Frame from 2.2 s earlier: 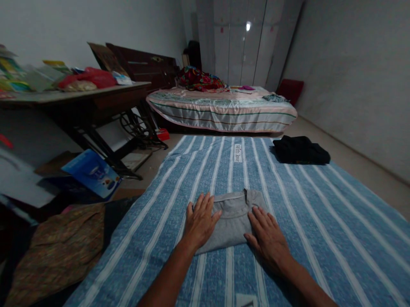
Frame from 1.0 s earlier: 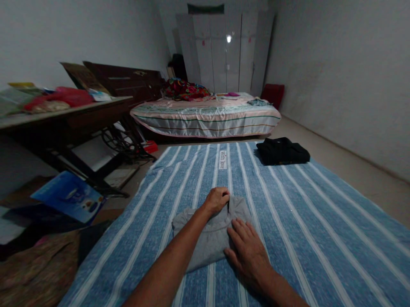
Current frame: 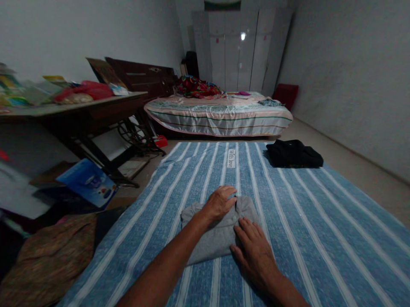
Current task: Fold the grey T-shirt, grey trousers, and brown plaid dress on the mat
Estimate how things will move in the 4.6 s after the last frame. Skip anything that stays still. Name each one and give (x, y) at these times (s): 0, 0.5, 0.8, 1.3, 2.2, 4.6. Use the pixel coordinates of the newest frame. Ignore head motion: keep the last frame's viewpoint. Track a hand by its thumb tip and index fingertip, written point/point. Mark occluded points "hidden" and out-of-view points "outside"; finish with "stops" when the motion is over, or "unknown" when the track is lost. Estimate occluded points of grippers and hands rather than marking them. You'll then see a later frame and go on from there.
grey T-shirt: (218, 232) (218, 232) (218, 232) (218, 232) (218, 232) (245, 195)
left hand: (235, 200)/(239, 194) (176, 232)/(177, 227) (184, 232)/(181, 227) (191, 233)/(190, 234) (192, 233)/(185, 237) (224, 187)/(219, 194)
right hand: (237, 245)/(234, 228) (236, 252)/(237, 233) (237, 255)/(238, 235) (237, 255)/(239, 236) (237, 247)/(236, 231) (274, 181)/(274, 186)

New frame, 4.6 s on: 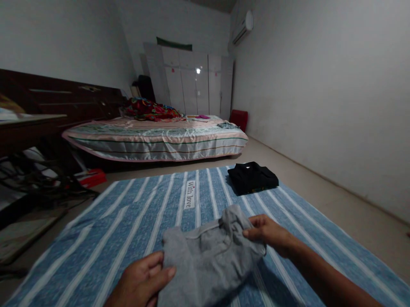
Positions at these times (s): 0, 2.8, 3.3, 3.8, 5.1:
grey T-shirt: (211, 260) hidden (257, 175) stops
right hand: (244, 235)/(244, 240) outside outside outside outside

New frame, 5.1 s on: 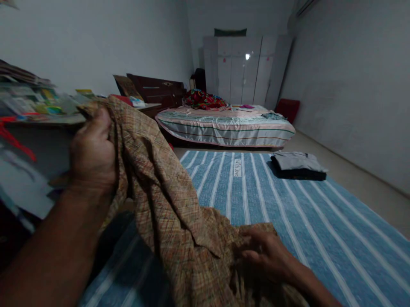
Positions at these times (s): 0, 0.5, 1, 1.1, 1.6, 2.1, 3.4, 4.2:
brown plaid dress: (179, 222) (183, 219) (203, 247) (203, 250) (194, 247) (227, 229) (255, 218) (251, 219)
right hand: (246, 258)/(241, 249) (273, 209)/(273, 218) (286, 230)/(285, 230) (271, 239)/(269, 231) (258, 246)/(261, 255) (305, 217)/(301, 218) (317, 213)/(319, 213) (301, 230)/(300, 223)

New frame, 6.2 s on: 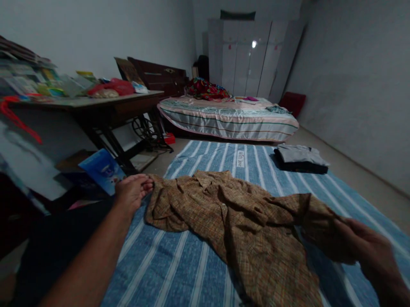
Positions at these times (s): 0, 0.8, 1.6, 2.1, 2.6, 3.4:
brown plaid dress: (240, 217) (233, 215) (230, 232) (199, 241) (211, 240) (212, 240)
left hand: (150, 181)/(147, 179) (219, 234)/(218, 239) (222, 222)/(226, 223) unknown
right hand: (335, 220)/(333, 221) (258, 240)/(256, 222) unknown

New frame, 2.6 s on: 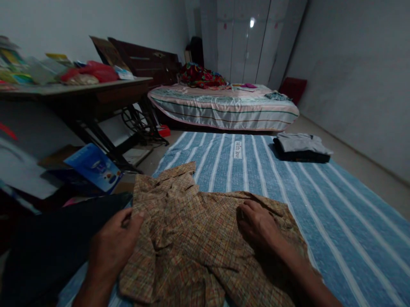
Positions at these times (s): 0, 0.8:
left hand: (142, 213)/(137, 214) (161, 203)/(157, 200)

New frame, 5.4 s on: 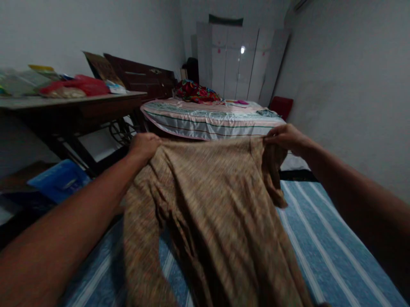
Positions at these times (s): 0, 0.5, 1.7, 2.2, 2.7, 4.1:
brown plaid dress: (215, 209) (226, 213) (235, 211) (234, 214) stops
left hand: (165, 141)/(162, 144) (197, 200)/(195, 204) (183, 202)/(173, 209) (208, 235)/(199, 250) (179, 219)/(172, 227) (183, 237)/(174, 255)
right hand: (263, 139)/(266, 141) (266, 191)/(266, 189) (306, 223)/(309, 226) (310, 231)/(305, 229) (300, 245)/(297, 241) (292, 253)/(289, 250)

